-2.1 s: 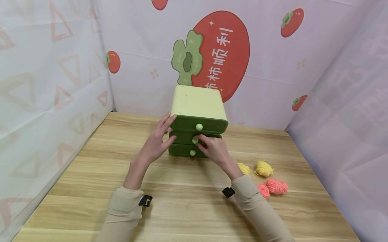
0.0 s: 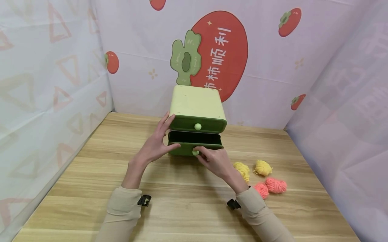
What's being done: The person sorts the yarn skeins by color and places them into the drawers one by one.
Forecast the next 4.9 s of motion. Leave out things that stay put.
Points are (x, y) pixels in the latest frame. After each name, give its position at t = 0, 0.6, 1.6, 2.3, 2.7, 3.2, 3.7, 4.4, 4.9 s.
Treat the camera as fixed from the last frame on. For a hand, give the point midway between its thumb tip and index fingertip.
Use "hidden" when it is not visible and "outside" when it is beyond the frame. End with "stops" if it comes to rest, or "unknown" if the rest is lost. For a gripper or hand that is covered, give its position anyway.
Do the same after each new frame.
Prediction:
right hand: (195, 154) (195, 159) (199, 161) (229, 153) (235, 156) (239, 160) (241, 162) (242, 166) (241, 171)

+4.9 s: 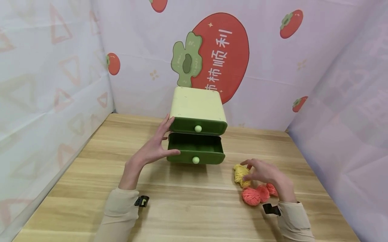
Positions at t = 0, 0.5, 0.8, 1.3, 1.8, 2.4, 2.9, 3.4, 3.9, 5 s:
larger yellow yarn skein: (242, 175) (242, 175) (242, 173) (242, 168) (242, 161) (237, 149) (219, 140) (202, 140) (200, 140) (193, 142)
right hand: (242, 173) (242, 175) (242, 173) (243, 167) (244, 163) (241, 152) (225, 143) (207, 143) (203, 143) (197, 145)

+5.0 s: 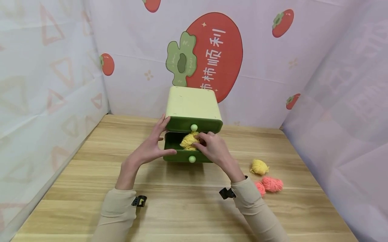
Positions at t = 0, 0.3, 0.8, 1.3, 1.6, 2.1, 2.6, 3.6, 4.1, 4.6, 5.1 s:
right hand: (194, 144) (193, 143) (198, 141) (228, 141) (240, 145) (249, 151) (254, 156) (257, 158) (257, 164) (257, 166) (256, 163)

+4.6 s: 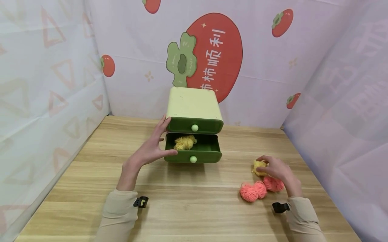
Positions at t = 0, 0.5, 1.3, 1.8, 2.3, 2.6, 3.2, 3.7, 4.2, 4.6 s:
smaller yellow yarn skein: (261, 167) (260, 166) (253, 158) (245, 152) (233, 146) (226, 143) (213, 141) (208, 141) (202, 142) (202, 142)
right hand: (258, 166) (257, 163) (251, 155) (243, 150) (229, 145) (223, 142) (209, 141) (204, 141) (206, 142) (205, 147)

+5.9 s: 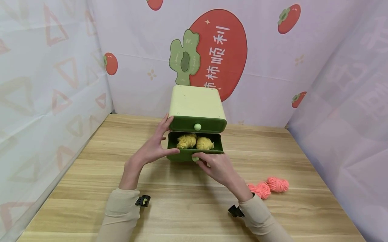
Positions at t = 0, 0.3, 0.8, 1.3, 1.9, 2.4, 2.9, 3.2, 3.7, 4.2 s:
green middle drawer: (195, 150) (195, 148) (195, 144) (195, 142) (194, 139) stops
left hand: (176, 134) (175, 134) (173, 132) (171, 131) (171, 129) (171, 128) stops
right hand: (195, 161) (194, 157) (194, 151) (194, 147) (195, 143) (195, 142) (193, 144) (191, 153) (192, 154) (192, 156)

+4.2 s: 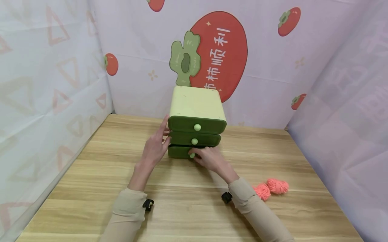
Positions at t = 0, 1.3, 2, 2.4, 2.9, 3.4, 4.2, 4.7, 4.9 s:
green bottom drawer: (190, 153) (191, 166) (191, 169) stops
coral pink yarn skein: (261, 192) (261, 192) (261, 192) (261, 192) (261, 192) (261, 192) (259, 199) stops
right hand: (192, 157) (191, 179) (190, 186) (196, 183) (226, 177) (245, 182) (253, 194) (254, 198) (255, 197)

